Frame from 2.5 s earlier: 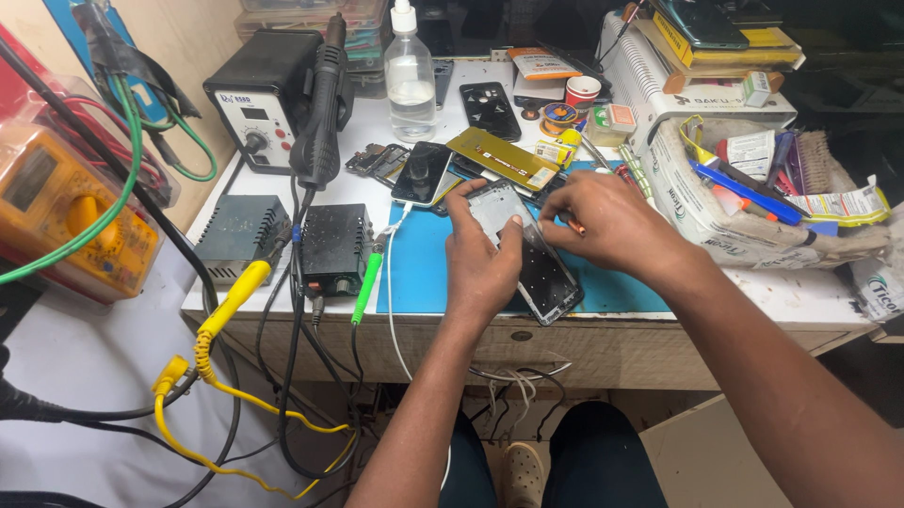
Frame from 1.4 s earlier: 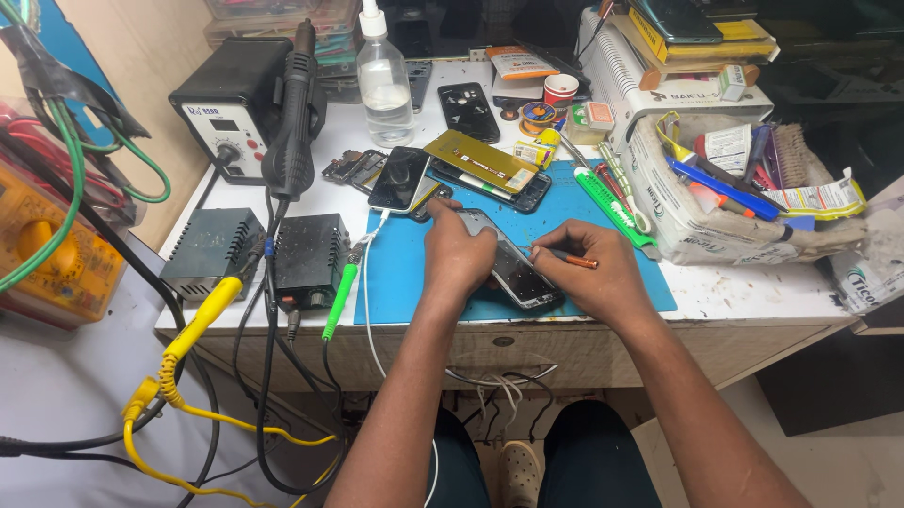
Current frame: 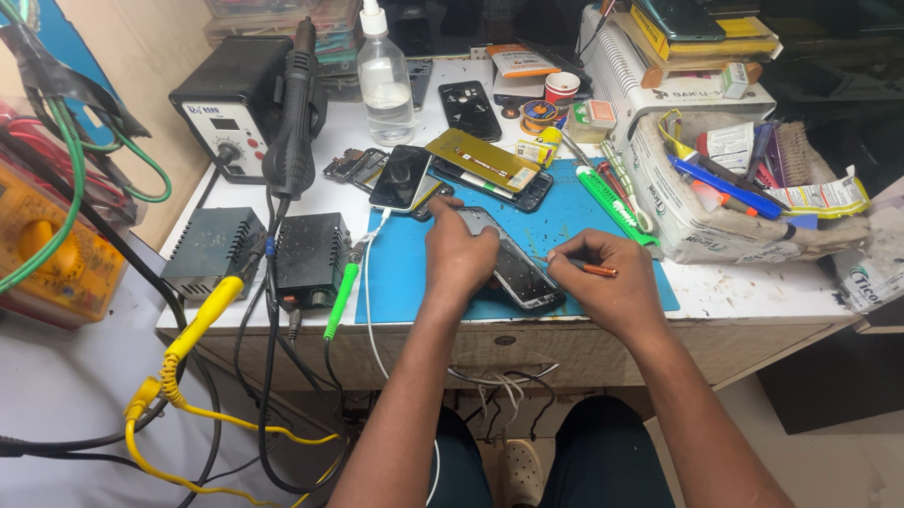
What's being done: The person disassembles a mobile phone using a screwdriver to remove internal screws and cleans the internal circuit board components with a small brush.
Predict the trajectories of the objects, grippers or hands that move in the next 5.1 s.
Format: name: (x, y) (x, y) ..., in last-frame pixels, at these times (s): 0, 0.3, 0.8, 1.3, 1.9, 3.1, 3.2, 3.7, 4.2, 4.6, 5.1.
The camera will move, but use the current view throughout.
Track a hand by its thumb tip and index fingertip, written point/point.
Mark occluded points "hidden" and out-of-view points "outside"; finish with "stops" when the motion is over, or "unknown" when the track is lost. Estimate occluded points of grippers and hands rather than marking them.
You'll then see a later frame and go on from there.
orange precision screwdriver: (582, 265) (582, 267) (575, 266) (582, 264) (631, 258) (558, 217) stops
metal tweezers: (575, 148) (575, 148) (575, 148) (575, 148) (575, 148) (613, 122) (617, 119) (611, 128) (608, 243) (600, 271) (580, 276)
yellow glue tube: (540, 147) (540, 147) (540, 147) (540, 147) (540, 147) (575, 101) (622, 31) (589, 113) (576, 153) stops
right hand: (555, 263)/(556, 262) (554, 265)/(555, 264) (549, 262)/(551, 263) (556, 260)/(551, 252) (619, 254)/(610, 245) (601, 101)/(592, 81) (634, 103)/(615, 90) (604, 108)/(599, 121) (559, 250)/(557, 235) (555, 263)/(553, 246) (544, 267)/(540, 245)

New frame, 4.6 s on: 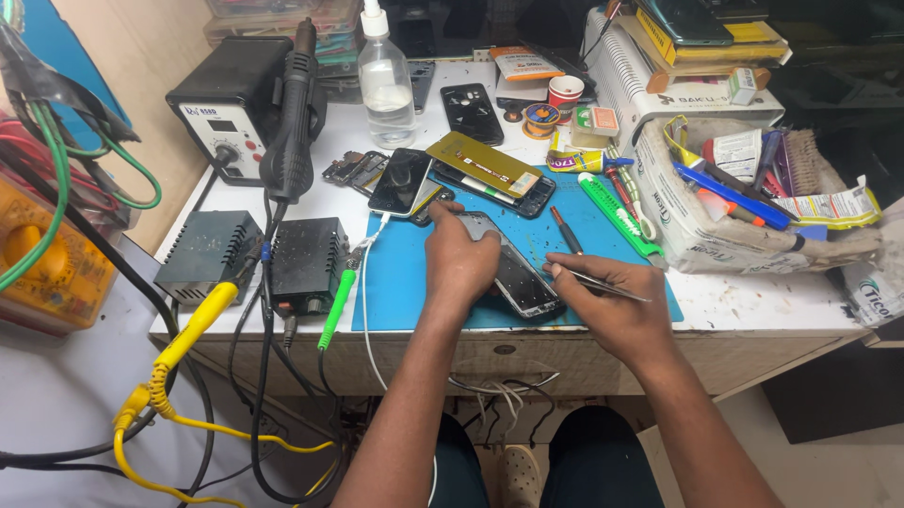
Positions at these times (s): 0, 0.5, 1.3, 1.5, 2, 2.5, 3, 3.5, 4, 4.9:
metal tweezers: (605, 285) (584, 290) (580, 281) (578, 279) (580, 280) (574, 280) (577, 279) stops
right hand: (557, 275)/(556, 256) (547, 279)/(543, 255) (542, 269)/(537, 246) (542, 271)/(537, 248) (542, 270)/(536, 249) stops

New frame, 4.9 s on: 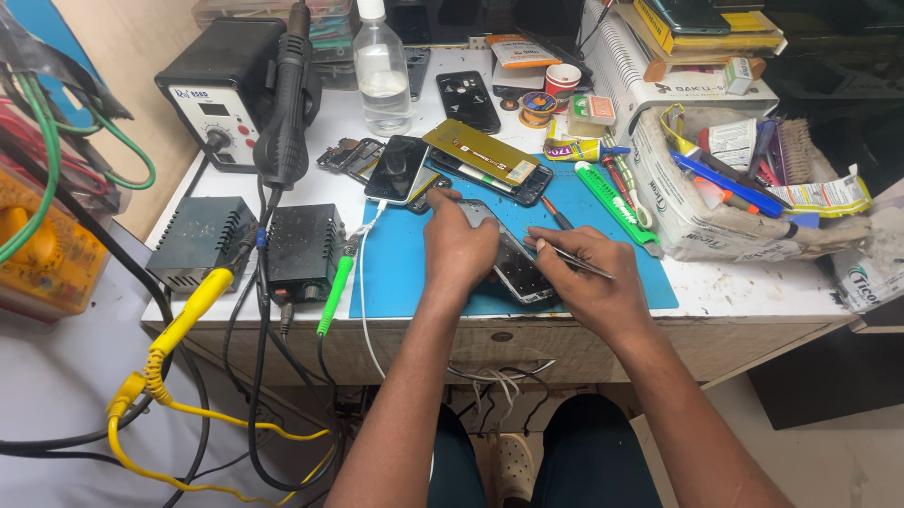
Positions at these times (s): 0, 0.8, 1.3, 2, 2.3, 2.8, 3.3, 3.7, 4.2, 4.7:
metal tweezers: (573, 258) (571, 255) (559, 249) (556, 241) (563, 246) (556, 242) (551, 236) (545, 233) (590, 235) (540, 171)
left hand: (490, 220)/(457, 197) (489, 221)/(456, 196) (490, 219)/(455, 195) (489, 220)/(456, 198) (489, 219)/(456, 196) (490, 218)/(455, 196) (489, 220)/(454, 198) (490, 219)/(455, 198) (486, 215)/(454, 185) (496, 204)/(462, 168)
right hand: (539, 250)/(533, 231) (537, 247)/(529, 228) (528, 241)/(522, 221) (530, 238)/(528, 222) (530, 238)/(527, 222) (526, 233)/(521, 218) (525, 231)/(518, 218) (520, 231)/(516, 216) (548, 216)/(540, 209) (515, 202)/(522, 190)

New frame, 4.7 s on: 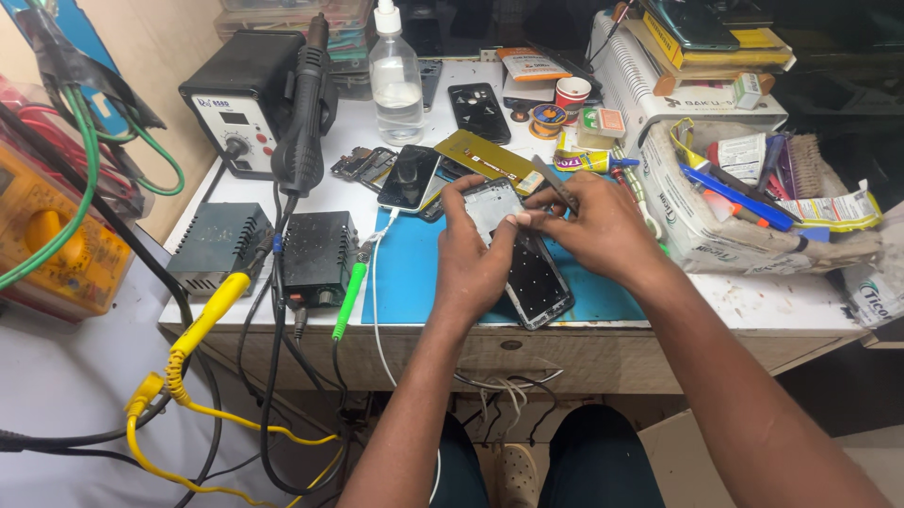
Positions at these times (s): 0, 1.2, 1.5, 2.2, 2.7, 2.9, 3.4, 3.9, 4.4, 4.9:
metal tweezers: (555, 183) (532, 188) (549, 182) (575, 162) (590, 230) (585, 225) (569, 229) (570, 215) (576, 194) (560, 187)
left hand: (512, 216)/(479, 180) (506, 216)/(476, 178) (505, 216)/(475, 180) (502, 220)/(474, 183) (503, 222)/(469, 200) stops
right hand: (530, 213)/(537, 202) (539, 210)/(545, 187) (552, 208)/(562, 207) (571, 184)/(583, 185) (552, 221)/(554, 205) (539, 222)/(536, 211) (536, 234)/(533, 223) (532, 222)/(531, 217) (535, 212)/(543, 205) (529, 204)/(540, 193)

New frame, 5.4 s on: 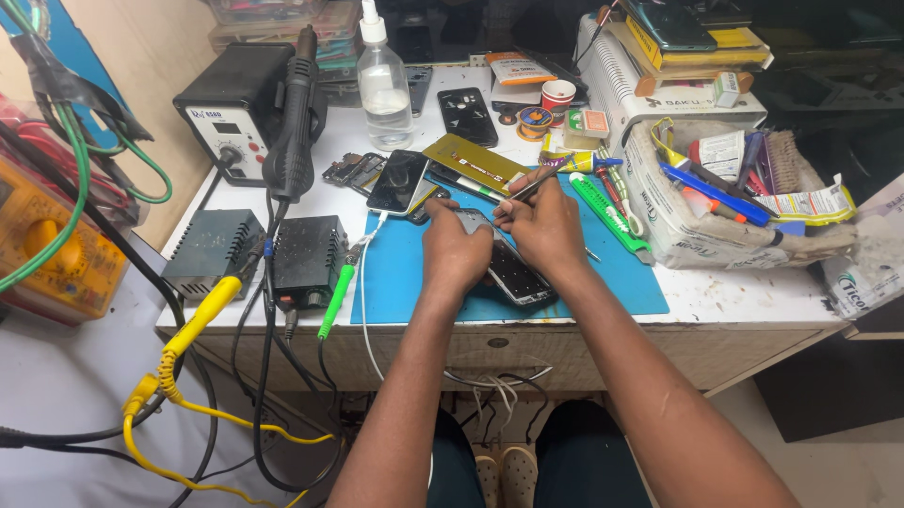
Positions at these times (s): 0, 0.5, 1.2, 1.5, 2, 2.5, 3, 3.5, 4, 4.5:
metal tweezers: (534, 185) (537, 193) (525, 172) (492, 171) (561, 160) (559, 209) (560, 217) (560, 214) (552, 216) (550, 212)
right hand: (511, 201)/(518, 192) (512, 209)/(520, 200) (494, 208)/(508, 194) (498, 211)/(512, 206) (536, 165)/(554, 177) (526, 220)/(528, 212) (524, 227)/(532, 222) (527, 225)/(533, 220) (523, 223)/(530, 217) (519, 219)/(525, 215)

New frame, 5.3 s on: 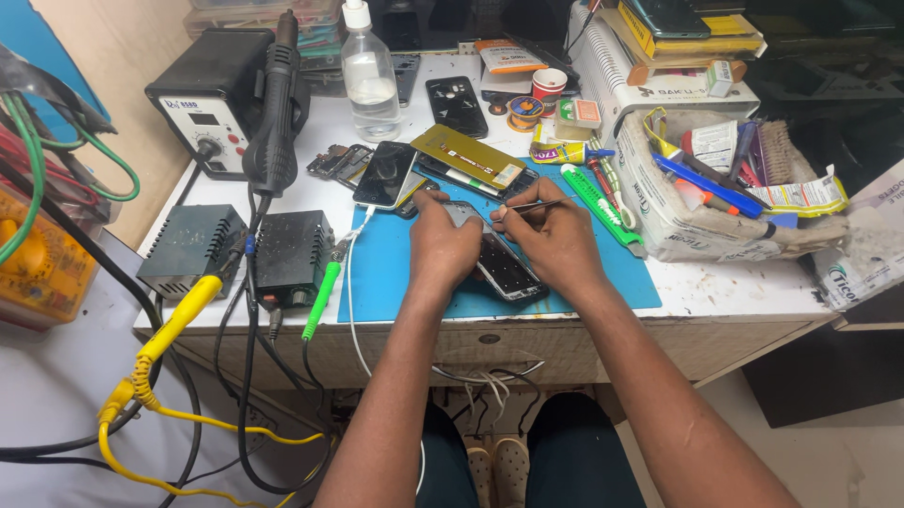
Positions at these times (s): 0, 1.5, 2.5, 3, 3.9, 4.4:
metal tweezers: (534, 205) (523, 194) (522, 183) (520, 134) hidden hidden
right hand: (506, 212)/(512, 209) (491, 204)/(502, 202) (490, 193)/(498, 192) (517, 171)/(529, 143) (498, 199)/(511, 192) (507, 218)/(514, 220)

